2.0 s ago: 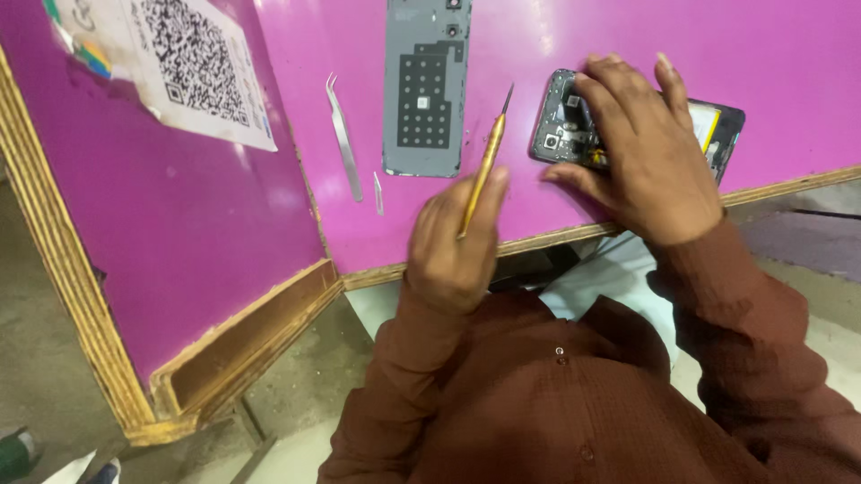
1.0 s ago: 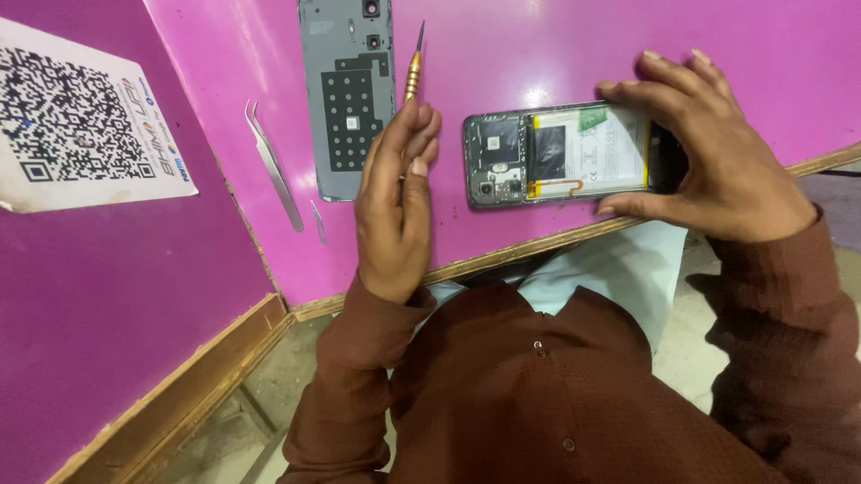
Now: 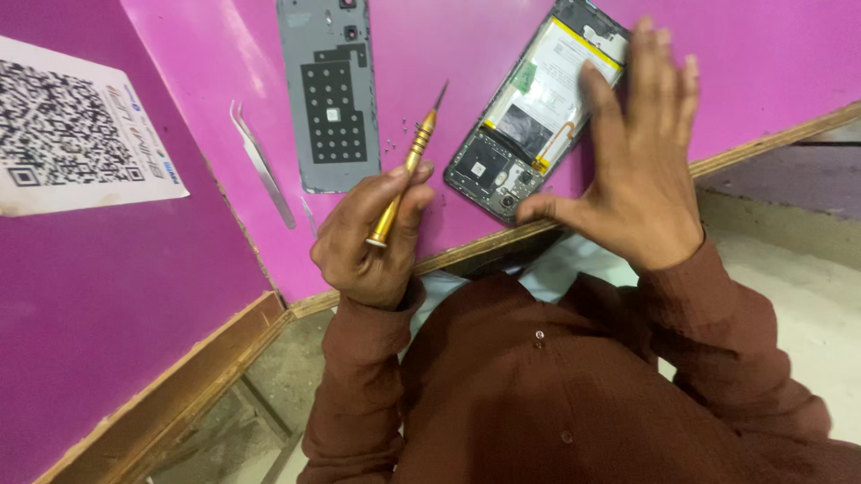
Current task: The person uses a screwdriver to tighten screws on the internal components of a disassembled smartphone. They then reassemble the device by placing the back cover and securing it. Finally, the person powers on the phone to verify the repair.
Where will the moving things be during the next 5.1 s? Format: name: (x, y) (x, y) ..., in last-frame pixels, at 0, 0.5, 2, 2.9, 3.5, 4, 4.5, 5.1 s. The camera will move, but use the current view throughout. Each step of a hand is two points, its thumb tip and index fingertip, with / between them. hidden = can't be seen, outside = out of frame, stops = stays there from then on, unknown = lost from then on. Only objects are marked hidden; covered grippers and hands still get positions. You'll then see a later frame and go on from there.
opened smartphone with exposed battery: (541, 108) (529, 101) (529, 102) (521, 97) (518, 100) stops
gold precision screwdriver: (410, 164) (411, 181) (475, 133) (465, 126) (462, 122) (446, 132) (457, 122) (460, 130)
left hand: (429, 190)/(408, 169) (431, 192)/(345, 162) (495, 139)/(480, 88) (485, 139)/(465, 91) (472, 124)/(452, 84) (480, 138)/(452, 89) (463, 127)/(447, 94) (478, 135)/(454, 100)
right hand: (518, 217)/(596, 56) (516, 207)/(569, 58) (529, 209)/(549, 95) (519, 202)/(547, 97) stops

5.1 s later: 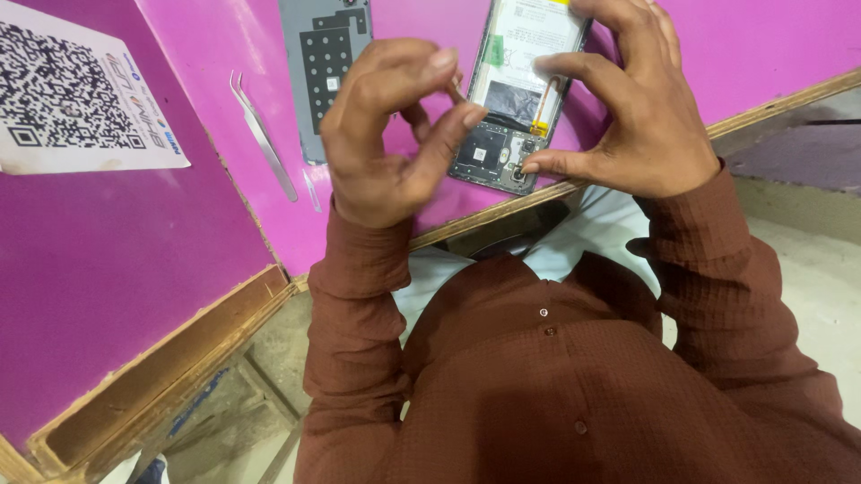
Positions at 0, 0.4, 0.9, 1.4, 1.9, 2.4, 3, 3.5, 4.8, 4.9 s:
left hand: (475, 100)/(449, 60) (483, 116)/(449, 59) (461, 93)/(441, 58) (480, 106)/(457, 54) (484, 98)/(461, 55) (476, 95)/(461, 44) (493, 106)/(438, 59) (498, 109)/(463, 56) (486, 99)/(438, 60) (491, 98)/(449, 60)

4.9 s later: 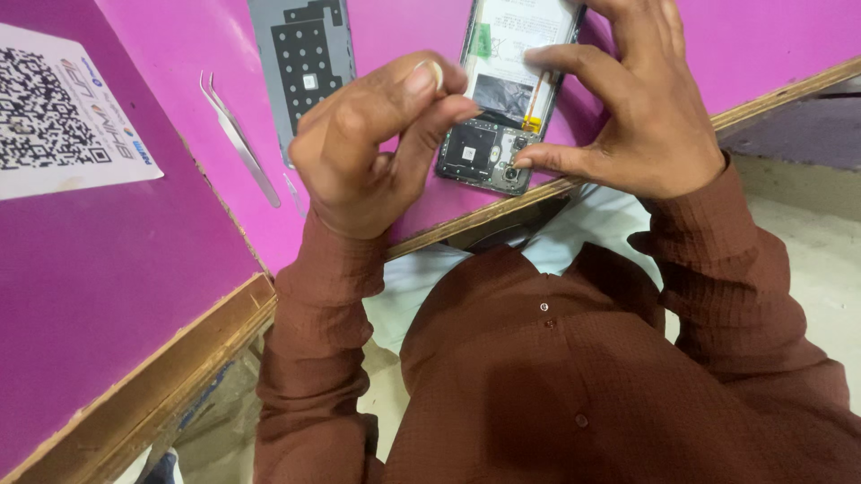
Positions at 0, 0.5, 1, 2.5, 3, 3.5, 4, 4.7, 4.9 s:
opened smartphone with exposed battery: (509, 69) (507, 69) (505, 69) (498, 69) (502, 69) (501, 68) (501, 69) (500, 63) (492, 59)
gold precision screwdriver: (440, 89) (450, 110) hidden hidden hidden (441, 96) (435, 93) (339, 48) (334, 55)
left hand: (476, 102)/(424, 69) (493, 125)/(450, 71) (486, 111)/(445, 63) (471, 103)/(448, 63) (471, 111)/(431, 76) (455, 103)/(425, 65) (460, 96)/(418, 56) (359, 43)/(267, 8) (354, 48)/(265, 22)
right hand: (516, 166)/(543, 64) (516, 165)/(542, 66) (513, 167)/(540, 65) (514, 162)/(533, 66) (511, 165)/(536, 69) (516, 164)/(536, 65) (510, 165)/(538, 66) (474, 121)/(474, 112) (454, 124)/(467, 105)

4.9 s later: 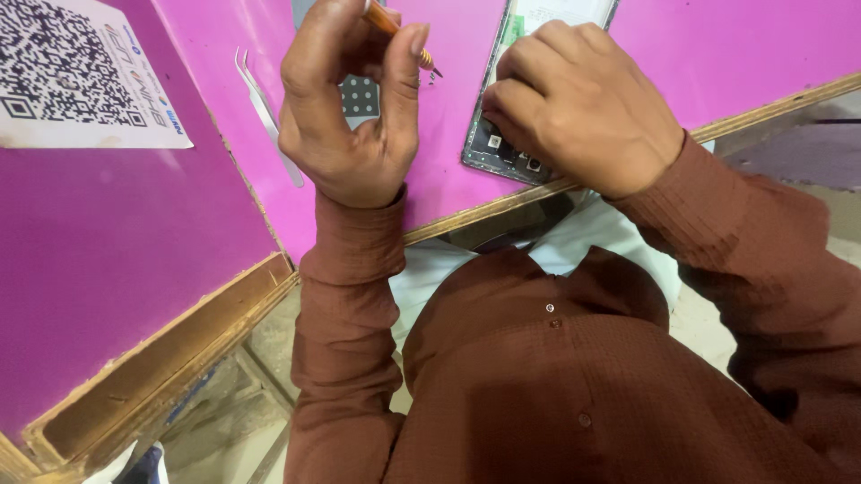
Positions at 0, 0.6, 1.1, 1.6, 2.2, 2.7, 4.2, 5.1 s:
opened smartphone with exposed battery: (535, 56) (539, 63) (539, 67) (546, 72) (552, 66) stops
gold precision screwdriver: (401, 36) (379, 35) (383, 38) (372, 34) (405, 165) (450, 170) (518, 144) (525, 146)
left hand: (416, 32)/outside (408, 35)/(352, 16) (411, 39)/(355, 21) (398, 32)/(334, 10) (401, 173)/(344, 163) (447, 183)/(401, 169) (531, 159)/(518, 124) (545, 167)/(521, 140)
right hand: (492, 117)/(507, 99) (499, 112)/(509, 83) (491, 113)/(507, 89) (473, 83)/(465, 65) (504, 202)/(547, 96) (511, 183)/(551, 90) stops

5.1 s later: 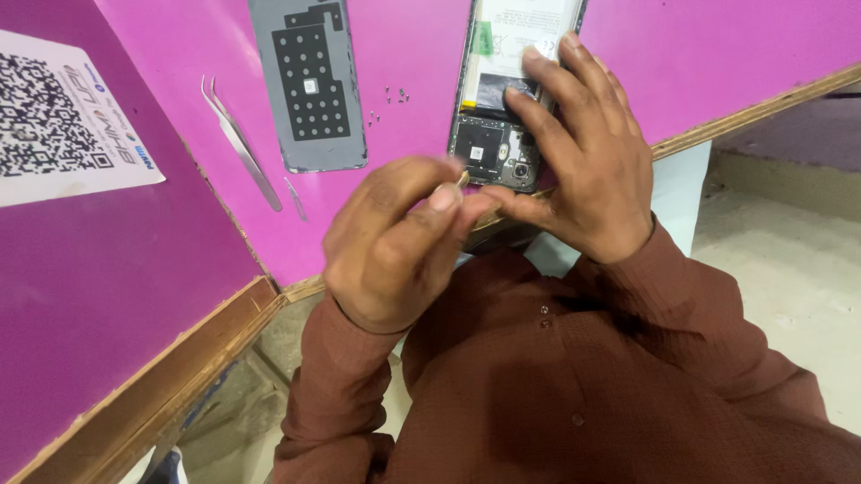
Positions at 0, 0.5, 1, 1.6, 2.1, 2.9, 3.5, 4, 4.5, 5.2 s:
opened smartphone with exposed battery: (513, 67) (509, 65) (513, 66) (512, 65) (512, 64) (512, 61) (495, 60) (502, 53) (516, 32) (507, 66)
gold precision screwdriver: (461, 181) (467, 195) (470, 185) (462, 193) (450, 196) (375, 171) (321, 174) (316, 173) (287, 184) (370, 188)
left hand: (491, 196)/(447, 185) (498, 192)/(465, 190) (485, 189)/(458, 182) (507, 198)/(449, 205) (480, 188)/(441, 196) (358, 169)/(298, 178) (290, 168)/(228, 181) (284, 171)/(225, 180) (243, 182)/(197, 199) (371, 189)/(310, 188)
right hand: (473, 194)/(511, 94) (474, 195)/(511, 92) (477, 196)/(514, 95) (474, 204)/(513, 95) (479, 192)/(512, 93) (484, 192)/(500, 174) (478, 163)/(460, 141) (482, 164)/(472, 138) (398, 107)/(399, 89) (474, 202)/(486, 138)

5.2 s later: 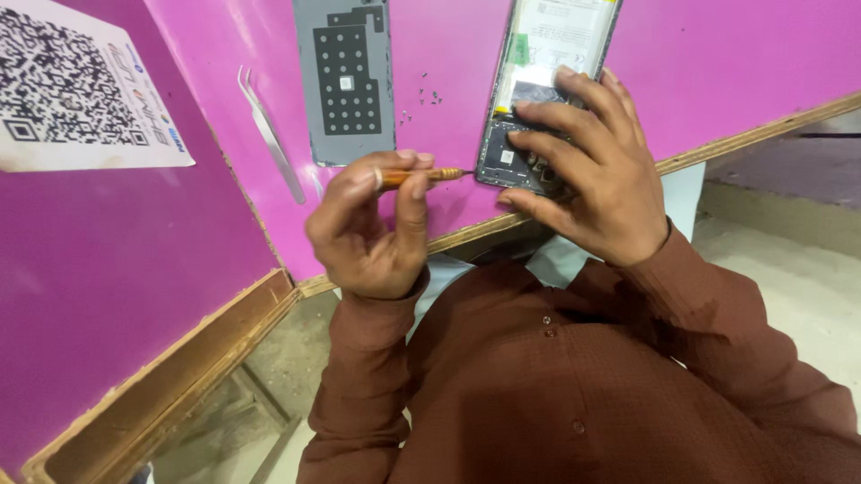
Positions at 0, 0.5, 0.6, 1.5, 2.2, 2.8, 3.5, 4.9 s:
gold precision screwdriver: (421, 176) (480, 174) (496, 169) (464, 150) (482, 159) (500, 167) (499, 182) (466, 195)
left hand: (418, 178)/(369, 170) (486, 180)/(467, 167) (490, 180)/(484, 158) (498, 151)/(457, 127) (523, 164)/(544, 134) (529, 178)/(498, 162) (518, 175)/(506, 142) (510, 180)/(488, 165)

